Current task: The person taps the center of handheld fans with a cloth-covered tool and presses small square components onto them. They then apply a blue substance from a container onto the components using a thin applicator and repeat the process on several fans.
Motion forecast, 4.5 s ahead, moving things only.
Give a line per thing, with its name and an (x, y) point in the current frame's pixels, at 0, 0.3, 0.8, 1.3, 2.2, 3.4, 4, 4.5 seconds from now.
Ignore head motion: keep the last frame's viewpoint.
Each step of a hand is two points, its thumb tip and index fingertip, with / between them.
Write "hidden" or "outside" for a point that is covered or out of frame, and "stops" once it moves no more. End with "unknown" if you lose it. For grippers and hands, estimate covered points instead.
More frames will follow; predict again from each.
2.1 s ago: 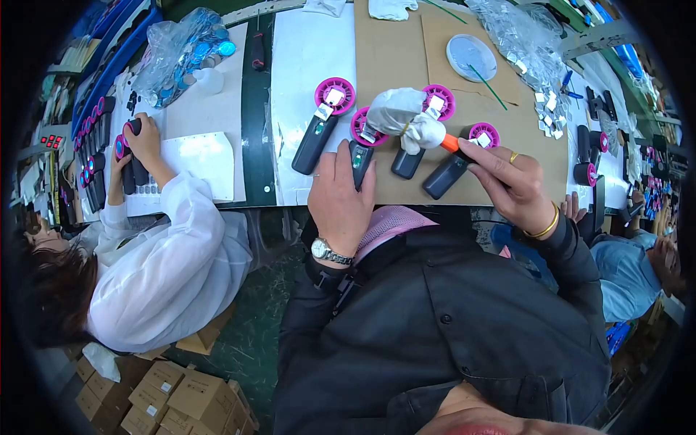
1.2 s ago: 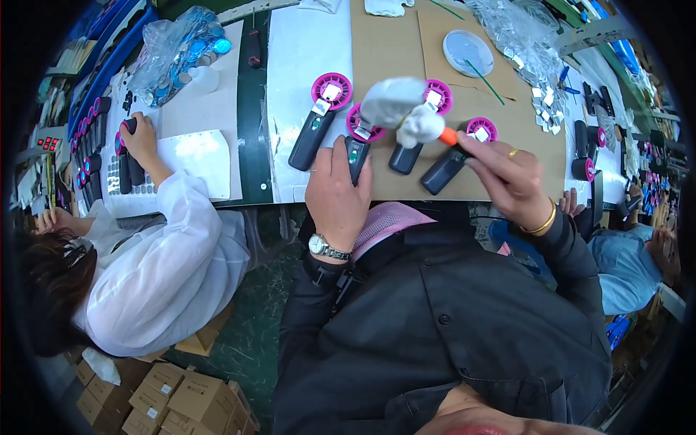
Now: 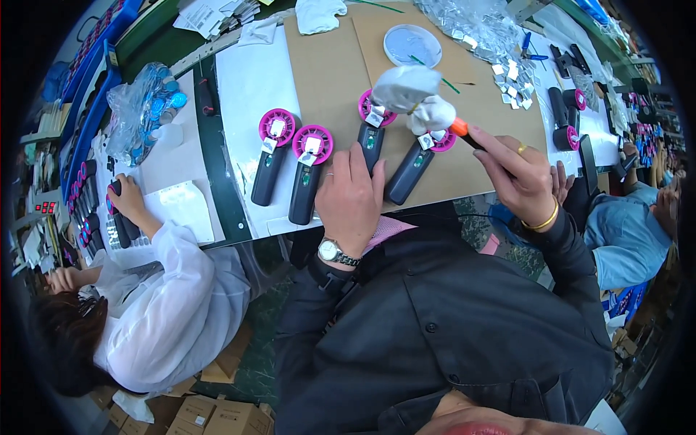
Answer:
cloth-covered hammer with orange and black handle: (455, 125) (450, 123) (477, 121) (542, 93) (537, 70) stops
black handheld fan with pink grille: (418, 161) (418, 161) (418, 161) (418, 161) (418, 161) (434, 160) (438, 161) (440, 159)
left hand: (381, 164)/(358, 144) (381, 162)/(360, 142) (380, 160)/(349, 140) (359, 158)/(339, 136) (395, 173)/(382, 146) (421, 157)/(405, 117) (422, 157)/(415, 117) (417, 158)/(407, 120)
right hand: (483, 155)/(470, 127) (478, 153)/(466, 125) (498, 154)/(482, 126) (533, 121)/(534, 104) (527, 85)/(535, 78) (443, 140)/(440, 128) (439, 142)/(436, 125) (434, 144)/(429, 128)

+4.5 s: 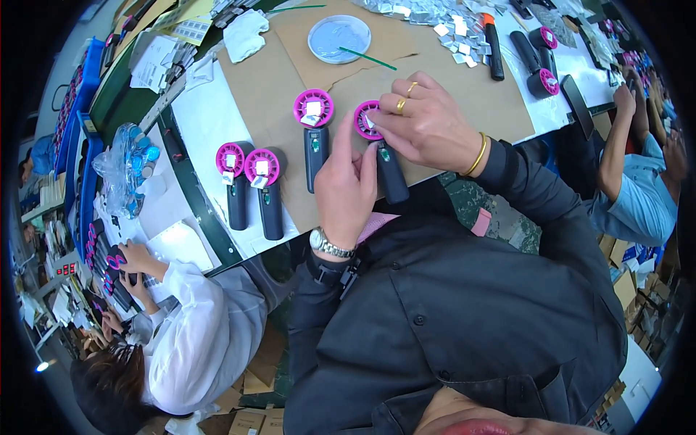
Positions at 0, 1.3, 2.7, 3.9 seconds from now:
black handheld fan with pink grille: (383, 150) (351, 164) stops
left hand: (370, 151)/(348, 116) (327, 156)/(312, 157) (289, 196)/(272, 191) (297, 195)/(270, 187)
right hand: (385, 132)/(373, 118) (322, 101)/(324, 94) (319, 134)/(307, 120) (276, 163)/(274, 150)

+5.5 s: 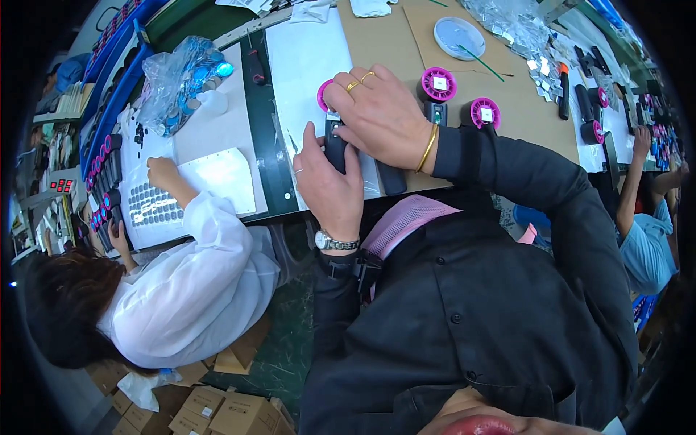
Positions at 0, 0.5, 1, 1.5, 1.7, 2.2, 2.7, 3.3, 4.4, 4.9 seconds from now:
black handheld fan with pink grille: (335, 127) (339, 127) (340, 128) (341, 128) (336, 126) (403, 184) (471, 232) (333, 161) (300, 143) (300, 143)
black handheld fan with pink grille: (388, 169) (388, 169) (388, 169) (388, 169) (388, 169) (388, 169) (388, 169) (388, 169) (472, 205) (498, 235)
left hand: (349, 149)/(312, 125) (354, 149)/(320, 127) (356, 150)/(322, 129) (356, 147)/(323, 125) (351, 138)/(310, 116) (414, 191)/(325, 176) (490, 255)/(440, 165) (364, 170)/(289, 151) (444, 193)/(404, 172) (493, 256)/(441, 160)
right hand: (343, 124)/(332, 99) (343, 102)/(337, 89) (343, 100)/(345, 90) (349, 104)/(351, 98) (344, 102)/(335, 87) (406, 180)/(419, 67) (463, 250)/(484, 133) (465, 155)/(468, 106) (449, 190)/(457, 104) (468, 245)/(478, 134)

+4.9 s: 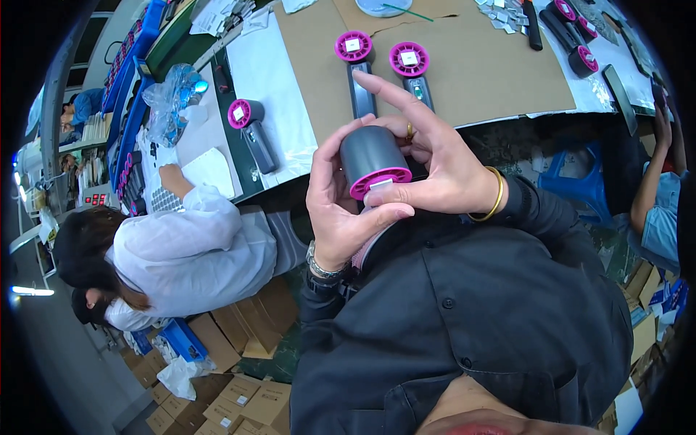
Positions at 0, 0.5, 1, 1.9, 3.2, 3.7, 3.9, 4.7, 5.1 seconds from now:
black handheld fan with pink grille: (375, 177) (374, 170) (271, 115) stops
black handheld fan with pink grille: (359, 74) (359, 74) (359, 74) (365, 126) (335, 110) (299, 101) stops
black handheld fan with pink grille: (414, 85) (414, 85) (414, 85) (414, 85) (414, 85) (414, 85) (413, 89) (419, 113) (410, 121)
left hand: (410, 210)/(337, 117) (412, 189)/(346, 123) (289, 116)/(237, 110) (384, 131)/(310, 98) (364, 111)/(297, 87) (399, 88)/(342, 42) (425, 86)/(369, 36) (442, 133)/(398, 67) (426, 121)/(380, 72)
right hand: (374, 199)/(359, 79) (369, 183)/(359, 85) (395, 94)/(393, 50) (368, 112)/(382, 43) (395, 90)/(404, 46) (428, 59)/(432, 34) (422, 64)/(431, 37) (415, 128)/(422, 46) (400, 110)/(406, 58)

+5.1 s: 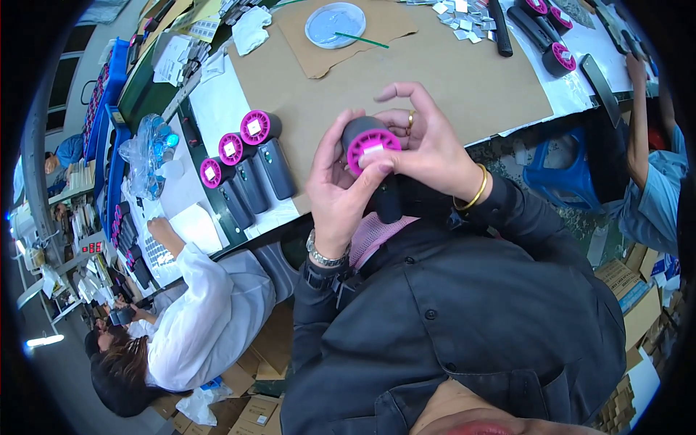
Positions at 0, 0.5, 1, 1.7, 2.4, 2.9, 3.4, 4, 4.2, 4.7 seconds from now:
black handheld fan with pink grille: (380, 174) (312, 129) (318, 126) (319, 126) (335, 126) stops
thin green applicator stick: (362, 39) (362, 39) (361, 36) (374, 26) (372, 11) (356, 59) (344, 107) (347, 106) (347, 105) (364, 48)
left hand: (396, 169)/(345, 114) (341, 136)/(279, 116) (345, 137)/(287, 115) (324, 122)/(289, 99) (341, 119)/(298, 95) (341, 120)/(296, 94) (338, 121)/(292, 94) (338, 119)/(295, 94) (338, 120)/(296, 95) (299, 140)/(255, 127)
right hand: (368, 162)/(371, 95) (373, 95)/(373, 67) (370, 45)/(377, 33) (383, 27)/(391, 25) (395, 10)/(394, 16) (400, 66)/(394, 49) (405, 118)/(373, 109) (411, 121)/(379, 112) (406, 119)/(381, 108) (403, 47)/(395, 52)

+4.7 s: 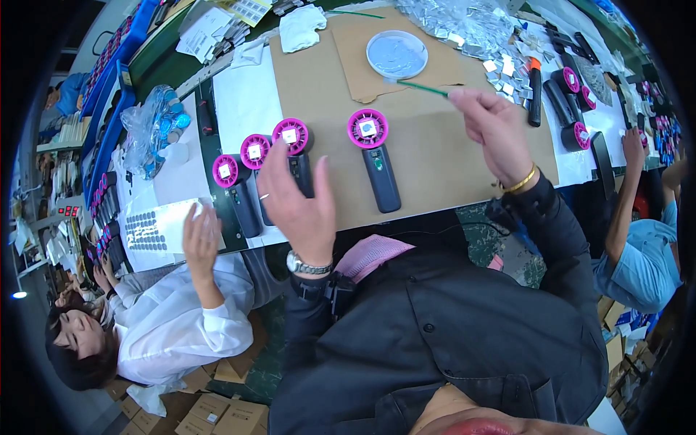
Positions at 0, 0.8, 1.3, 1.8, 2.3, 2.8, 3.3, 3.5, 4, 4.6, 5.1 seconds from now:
black handheld fan with pink grille: (297, 163) (297, 163) (297, 163) (296, 166) (314, 170) stops
thin green applicator stick: (421, 87) (423, 54) (413, 61) (425, 46) (433, 51) (423, 60) (437, 55) (432, 42) (379, 76) (326, 150) (332, 150)
left hand: (331, 161)/(291, 137) (251, 189)/(216, 182) (291, 165)/(256, 144) (298, 157)/(264, 132) (317, 159)/(281, 132) (317, 159)/(285, 133) (317, 162)/(283, 136) (318, 159)/(284, 133) (316, 161)/(279, 133) (316, 160)/(270, 132) (316, 160)/(272, 132)
right hand: (455, 97)/(444, 98) (447, 58)/(447, 56) (435, 61)/(433, 67) (449, 57)/(446, 62) (460, 58)/(455, 64) (447, 57)/(447, 61) (458, 59)/(453, 62) (463, 51)/(456, 55) (426, 85)/(414, 82) (380, 167)/(348, 156) (392, 176)/(355, 162)

